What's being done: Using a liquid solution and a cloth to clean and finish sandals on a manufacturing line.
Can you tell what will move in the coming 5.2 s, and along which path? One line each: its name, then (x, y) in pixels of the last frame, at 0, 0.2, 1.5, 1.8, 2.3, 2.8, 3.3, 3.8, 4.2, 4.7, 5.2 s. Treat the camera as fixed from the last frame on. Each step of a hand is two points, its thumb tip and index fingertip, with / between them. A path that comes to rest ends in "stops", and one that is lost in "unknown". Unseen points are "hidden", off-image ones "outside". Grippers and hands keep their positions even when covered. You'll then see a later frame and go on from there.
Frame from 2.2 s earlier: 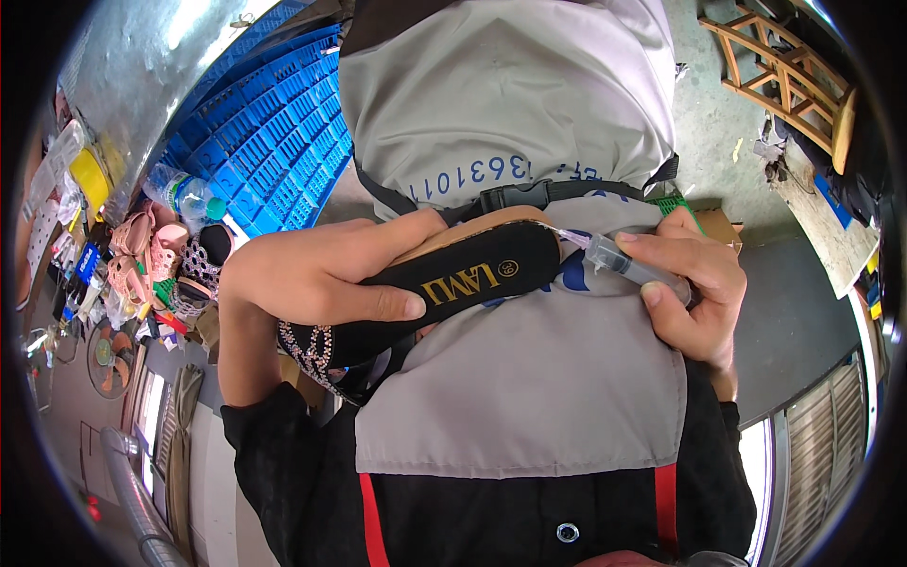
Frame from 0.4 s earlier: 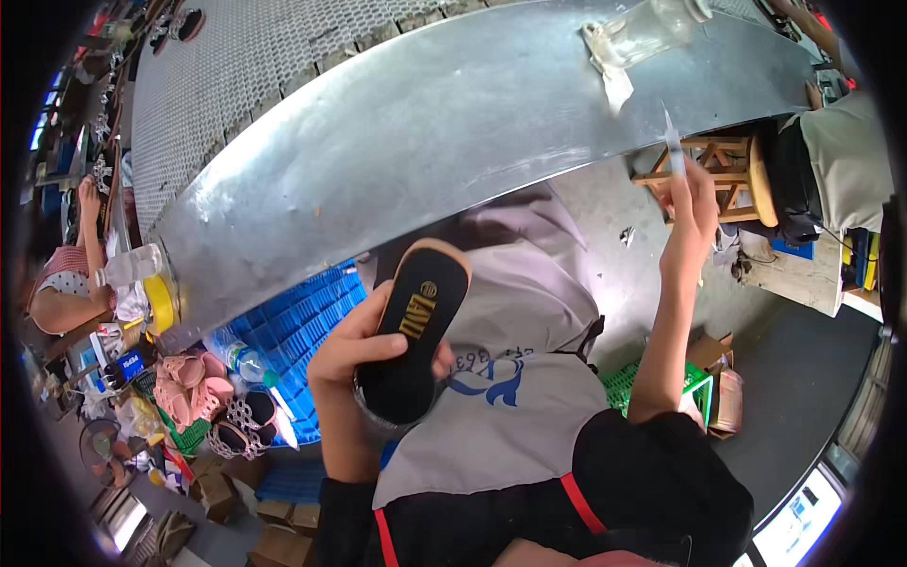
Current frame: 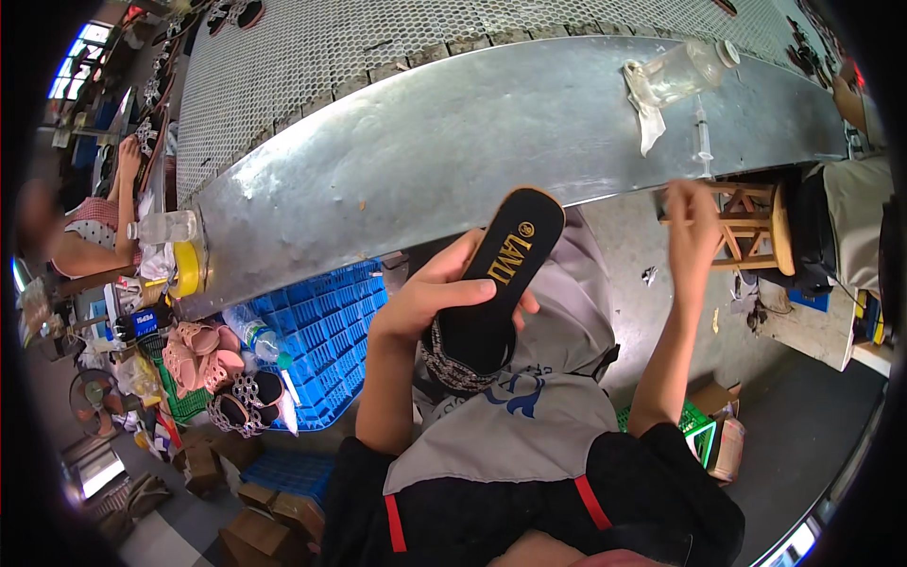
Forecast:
black rhinestone sandal: (493, 288) (493, 294) (493, 308) (478, 284) (480, 283) (485, 279) (487, 281) (485, 283) (478, 291) (470, 303) (466, 305)
left hand: (497, 285)/(521, 244) (505, 290)/(522, 254) (453, 350)/(449, 318) (430, 316)/(429, 294) (424, 304)/(423, 287) (429, 283)/(425, 274) (434, 287)/(434, 274) (433, 291)/(425, 271) (419, 309)/(412, 302) (414, 334)/(405, 324) (407, 337)/(398, 326)
right hand: (676, 187)/(679, 183) (612, 211)/(606, 232) (544, 261)/(538, 240) (522, 245)/(525, 231) (523, 252)/(530, 240) (515, 250)/(536, 242) (515, 255)/(541, 243) (524, 258)/(542, 244) (518, 255)/(529, 241) (515, 257)/(520, 243) (510, 256)/(517, 248)

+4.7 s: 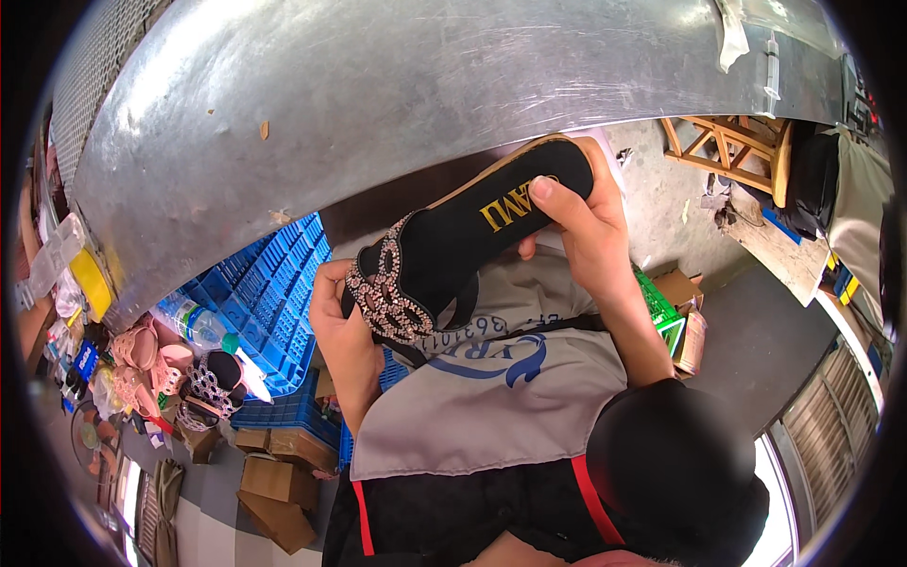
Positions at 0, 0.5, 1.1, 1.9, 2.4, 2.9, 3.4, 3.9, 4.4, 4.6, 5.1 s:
black rhinestone sandal: (461, 241) (457, 247) (442, 241) (427, 238) (425, 240) (424, 241) (441, 247) (479, 263) (516, 268) (527, 268) (489, 272)
left hand: (380, 283)/(364, 270) (374, 294)/(357, 280) (348, 290)/(329, 273) (314, 267)/(302, 251) (309, 271)/(297, 260) (302, 278)/(289, 260) (331, 292)/(309, 286) (408, 341)/(397, 322) (470, 350)/(454, 310) (493, 342)/(483, 296) (444, 319)/(428, 284)
right hand: (538, 181)/(537, 152) (528, 178)/(530, 159) (527, 181)/(532, 169) (524, 187)/(528, 169) (528, 185)/(529, 170) (527, 187)/(526, 175) (530, 190)/(536, 182) (534, 190)/(533, 165) (543, 156)/(538, 142) (544, 148)/(534, 139) (554, 210)/(547, 155)

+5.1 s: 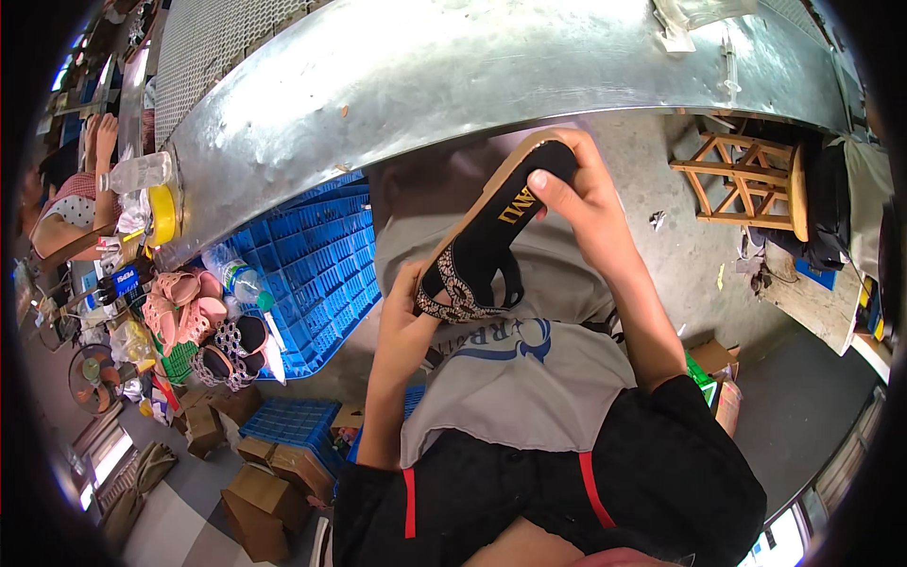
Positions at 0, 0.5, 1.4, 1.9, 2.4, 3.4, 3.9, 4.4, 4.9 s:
black rhinestone sandal: (489, 234) (508, 228) (513, 224) (502, 216) (532, 233) (781, 50) (758, 34) stops
left hand: (453, 292)/(446, 263) (472, 294)/(458, 266) (470, 297)/(465, 260) (461, 294)/(455, 253) (472, 274)/(488, 221) (568, 156)/(577, 157) (530, 207)/(542, 200) (465, 106)/(482, 96) (457, 82)/(443, 55)
right hand: (533, 174)/(533, 143) (531, 163)/(555, 132) (629, 98)/(599, 100) (659, 147)/(656, 134) (641, 244)/(643, 176) (791, 89)/(803, 88) (705, 181)/(696, 183) (687, 114)/(684, 134) outside

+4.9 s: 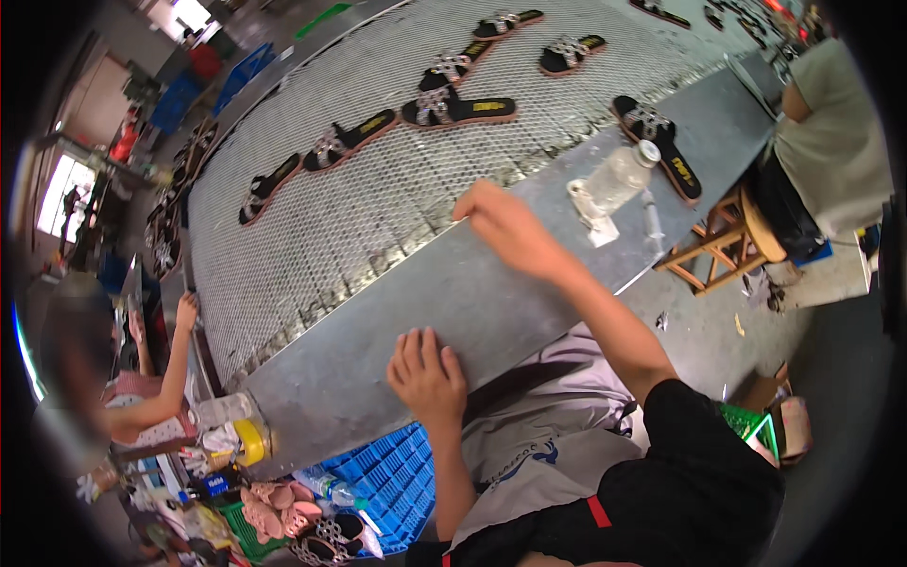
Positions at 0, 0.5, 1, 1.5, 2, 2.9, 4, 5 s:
black rhinestone sandal: (458, 109) (453, 109) (411, 390) (433, 417) (453, 408) (472, 393) (415, 333) (415, 333)
clear bottle with white cap: (618, 179) (618, 179) (618, 179) (618, 179) (618, 179) (618, 179) (624, 176) (591, 198)
white cloth: (595, 220) (595, 220) (595, 220) (595, 220) (595, 220) (595, 220) (595, 220) (400, 337)
left hand: (446, 351)/(429, 333) (451, 342)/(439, 324) (345, 396)/(350, 340) (395, 417)/(369, 365) (375, 387)/(407, 365) (406, 411)/(426, 365) (549, 231)/(546, 221) (373, 286)/(383, 272)
right hand: (477, 214)/(463, 210) (471, 128)/(477, 110) (477, 421)/(461, 372) (485, 466)/(477, 413) (492, 452)/(489, 405) (489, 454)/(497, 399) (595, 193)/(612, 161) (588, 218)/(610, 177)

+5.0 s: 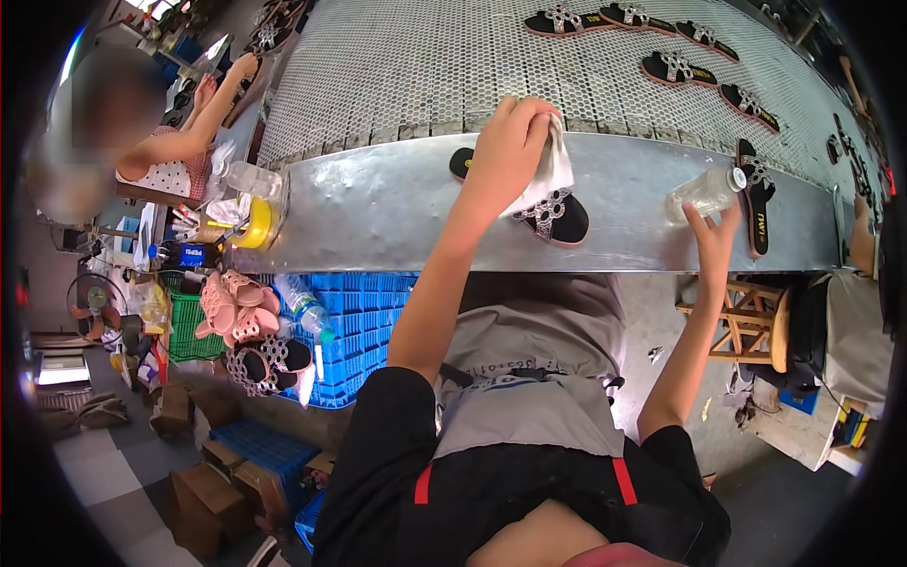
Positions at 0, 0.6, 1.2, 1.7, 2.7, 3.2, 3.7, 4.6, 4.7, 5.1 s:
clear bottle with white cap: (706, 194) (707, 195) (707, 195) (707, 195) (707, 195) (711, 210) (671, 344) (668, 326) (668, 328) (728, 325)
white cloth: (546, 167) (539, 233) (505, 245) (530, 304) (717, 255) (747, 207) (678, 348) (680, 345) (683, 349) (679, 391)
left hand: (545, 118)/(553, 117) (541, 189)/(545, 174) (458, 199)/(468, 182) (523, 260)/(526, 254) (671, 259)/(687, 228) (702, 243)/(702, 199) (667, 364)/(648, 333) (653, 350)/(656, 316) (652, 349)/(664, 315) (703, 347)/(719, 305)
right hand: (696, 205)/(725, 191) (563, 227)/(548, 206) (551, 252)/(545, 238) (533, 279)/(523, 274) (726, 241)/(726, 234) (743, 230)/(749, 208) (683, 348)/(682, 336) (684, 342)/(683, 332) (688, 349)/(688, 339) (690, 383)/(692, 379)

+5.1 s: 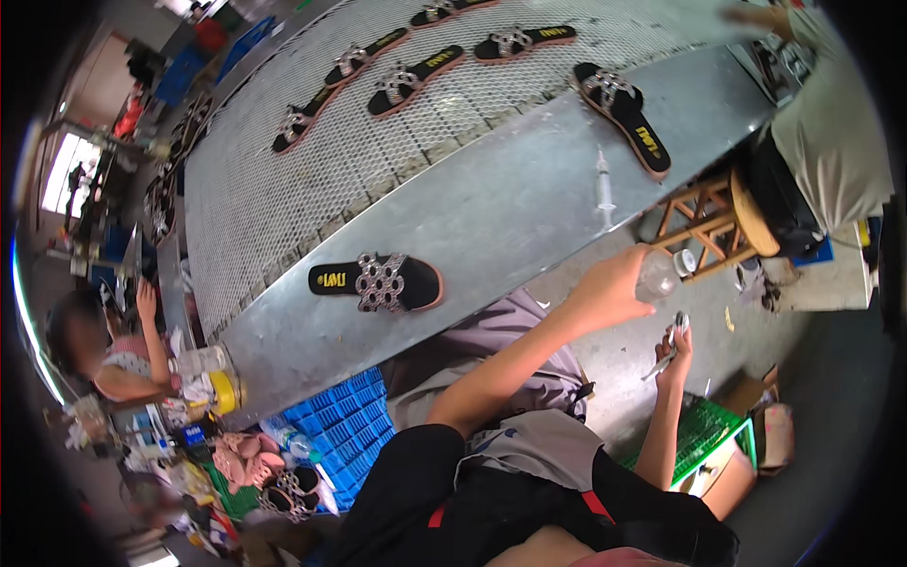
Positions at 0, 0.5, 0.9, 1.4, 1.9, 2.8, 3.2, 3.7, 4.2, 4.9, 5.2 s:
clear bottle with white cap: (660, 274) (588, 140) (572, 134) (550, 156) stops
white cloth: (672, 340) (666, 329) (651, 332) (483, 273) (446, 276) (463, 287) (439, 294) (478, 287) (443, 291) (448, 287) (454, 286)
left hand: (649, 307)/(645, 253) (607, 175)/(578, 118) (599, 165)/(564, 117) (396, 263)/(390, 247) (397, 266)/(398, 252) (396, 266)/(393, 258) (394, 265)/(393, 258) (394, 262)/(395, 249) (395, 259)/(396, 247) stops
right hand: (677, 329)/(677, 324) (667, 321)/(668, 314) (653, 308)/(653, 304) (510, 302)/(485, 279) (471, 296)/(445, 276) (484, 307)/(460, 284) (471, 321)/(442, 299) (502, 317)/(470, 293) (484, 298)/(451, 282) stops

